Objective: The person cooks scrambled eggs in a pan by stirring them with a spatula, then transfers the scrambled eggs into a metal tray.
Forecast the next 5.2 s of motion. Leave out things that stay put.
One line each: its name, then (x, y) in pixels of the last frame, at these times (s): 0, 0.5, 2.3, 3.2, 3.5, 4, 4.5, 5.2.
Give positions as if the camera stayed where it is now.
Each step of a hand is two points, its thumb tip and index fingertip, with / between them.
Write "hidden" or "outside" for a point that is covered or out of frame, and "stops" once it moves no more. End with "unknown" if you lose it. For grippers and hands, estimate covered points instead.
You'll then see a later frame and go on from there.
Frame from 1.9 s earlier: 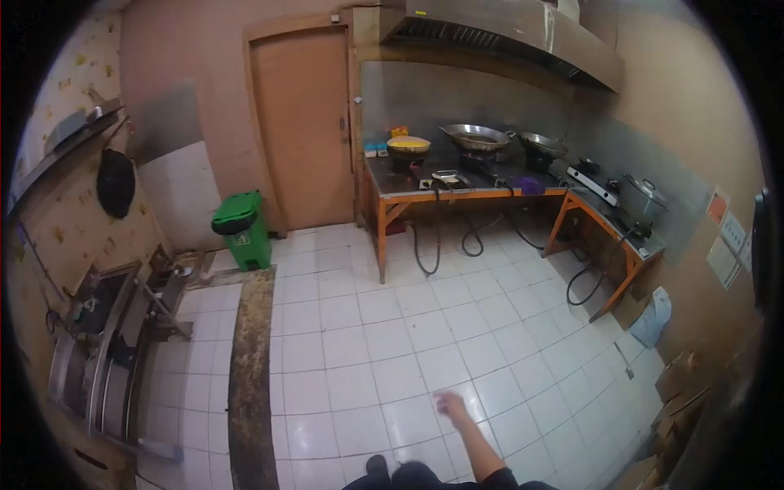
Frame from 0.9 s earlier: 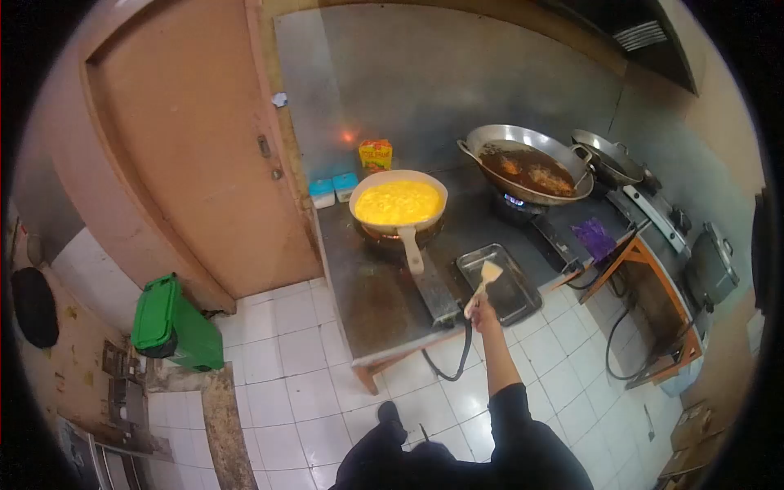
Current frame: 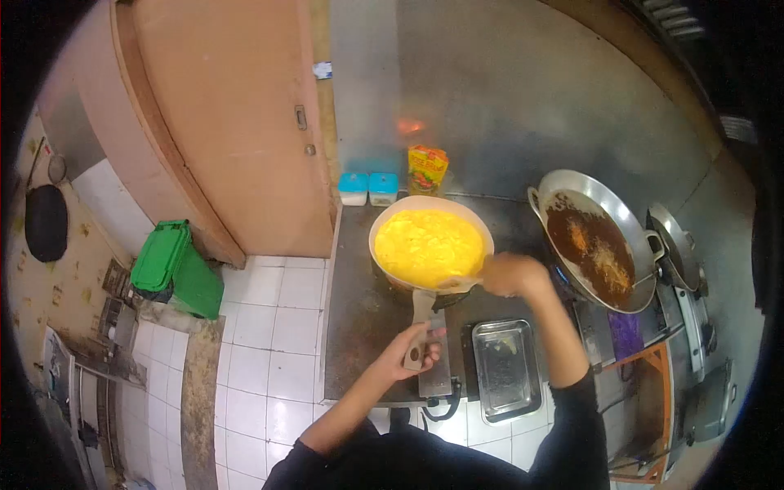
beige spatula: (475, 281) (461, 255) (457, 249) (432, 252) (448, 256) (489, 252) (476, 210) (452, 226)
left hand: (423, 324)/(444, 335) (429, 326)/(430, 335) stops
right hand: (493, 286)/(495, 283) (475, 272)/(467, 256) (471, 262)/(450, 249) (441, 269)/(436, 252) (464, 267)/(451, 259) (484, 246)/(486, 256) (488, 217)/(485, 211) (469, 230)/(471, 237)

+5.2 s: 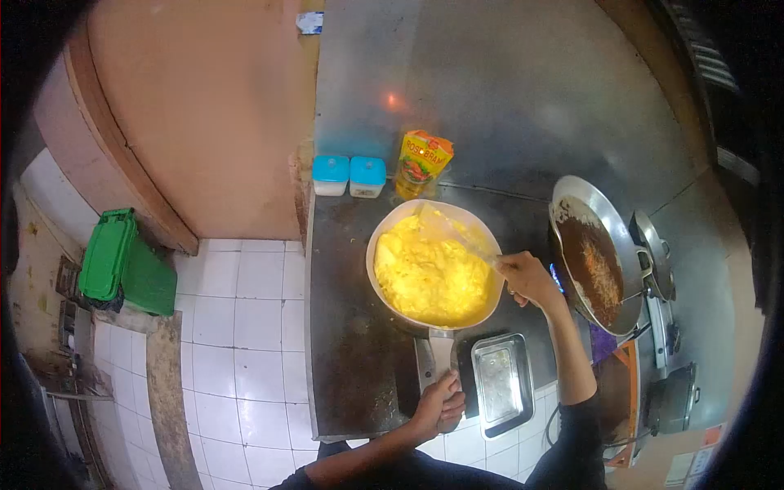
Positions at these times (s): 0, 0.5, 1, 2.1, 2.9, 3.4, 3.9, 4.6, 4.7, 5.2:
beige spatula: (472, 247) (466, 257) (457, 262) (453, 259) (453, 262) (446, 266) (445, 269) (437, 280) (438, 281) (435, 290)
right hand: (501, 264)/(498, 268) (491, 271)/(485, 277) (482, 273)/(480, 288) (477, 283)/(472, 287) (474, 281)/(469, 286) (469, 282)/(464, 286) (468, 287)/(463, 293) (464, 300)/(456, 305) (463, 301)/(457, 306) (459, 310)/(454, 315)

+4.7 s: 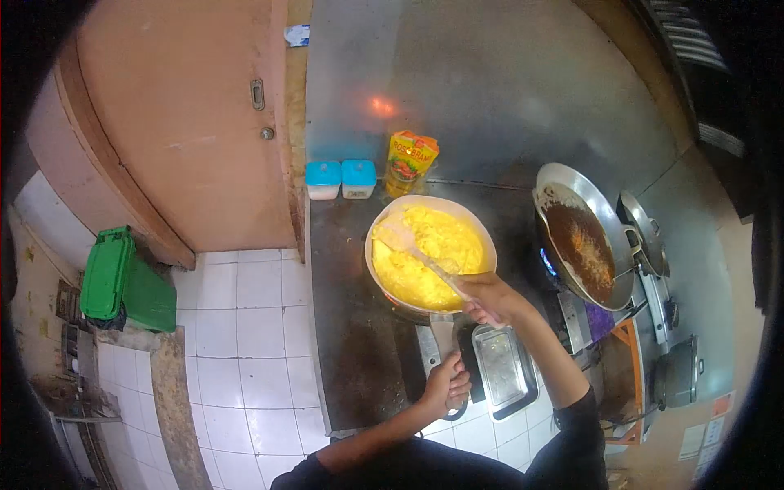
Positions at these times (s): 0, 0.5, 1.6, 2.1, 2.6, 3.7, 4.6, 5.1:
beige spatula: (434, 267) (432, 276) (462, 282) (421, 257) (450, 257) (448, 259) (470, 296) (455, 255)
right hand: (459, 283)/(454, 290) (456, 292)/(452, 298) (496, 308)/(487, 292) (432, 282)/(435, 279) (465, 276)/(466, 268) (467, 295)/(465, 269) (486, 313)/(479, 294) (476, 277)/(471, 259)

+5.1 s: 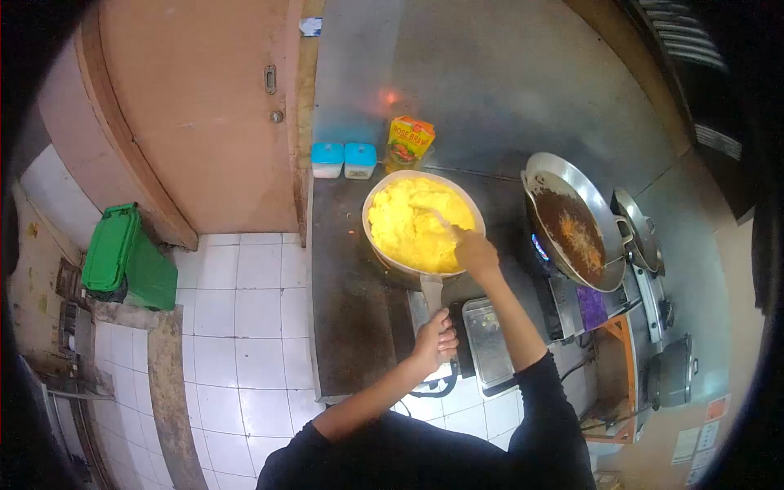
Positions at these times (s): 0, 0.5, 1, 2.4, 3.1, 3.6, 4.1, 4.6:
beige spatula: (445, 223) (484, 268) (478, 225) (462, 223) (479, 272) (483, 227) (461, 185) (498, 207)
right hand: (464, 243)/(460, 228) (507, 271)/(492, 265) (492, 244)/(486, 229) (479, 240)/(472, 222) (488, 272)/(490, 270) (488, 236)/(482, 216) (483, 189)/(457, 188) (523, 222)/(508, 205)

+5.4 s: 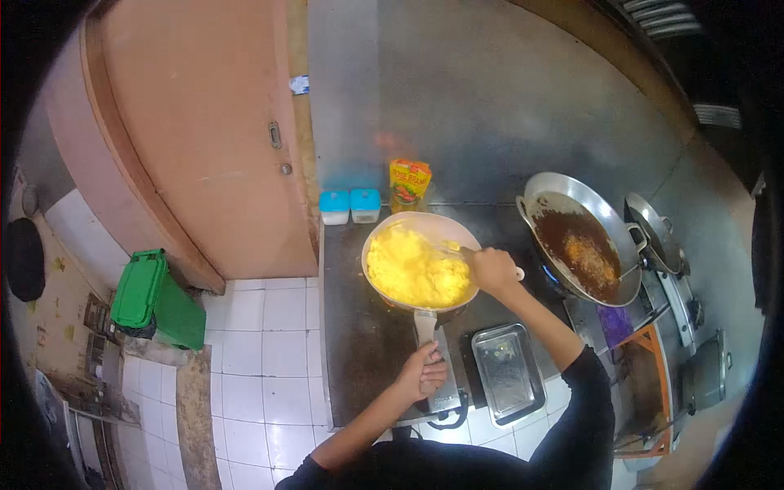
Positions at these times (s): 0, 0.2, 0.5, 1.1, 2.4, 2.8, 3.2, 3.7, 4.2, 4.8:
beige spatula: (466, 256) (456, 279) (474, 295) (448, 248) (442, 249) (446, 250) (415, 292) (436, 251) (457, 272) (441, 262)
right hand: (473, 267)/(465, 254) (475, 295)/(462, 274) (485, 306)/(478, 295) (459, 264)/(459, 258) (471, 249)/(450, 244) (463, 258)/(458, 250) (433, 300)/(434, 293) (439, 272)/(444, 264) (476, 282)/(473, 276) (455, 284)/(453, 267)

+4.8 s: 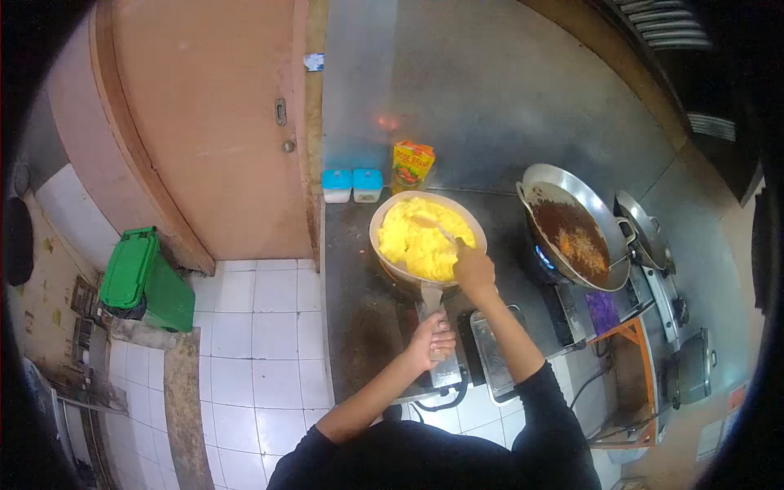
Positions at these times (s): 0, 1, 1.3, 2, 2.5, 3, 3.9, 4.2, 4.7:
beige spatula: (450, 236) (476, 246) (454, 234) (487, 255) (454, 236) (474, 267) (482, 242) (498, 248) (459, 209)
right hand: (462, 258)/(460, 242) (487, 259)/(484, 249) (467, 246)/(460, 234) (497, 268)/(498, 264) (471, 244)/(463, 235) (490, 275)/(491, 270) (500, 252)/(476, 239) (515, 260)/(505, 246) (473, 213)/(457, 205)

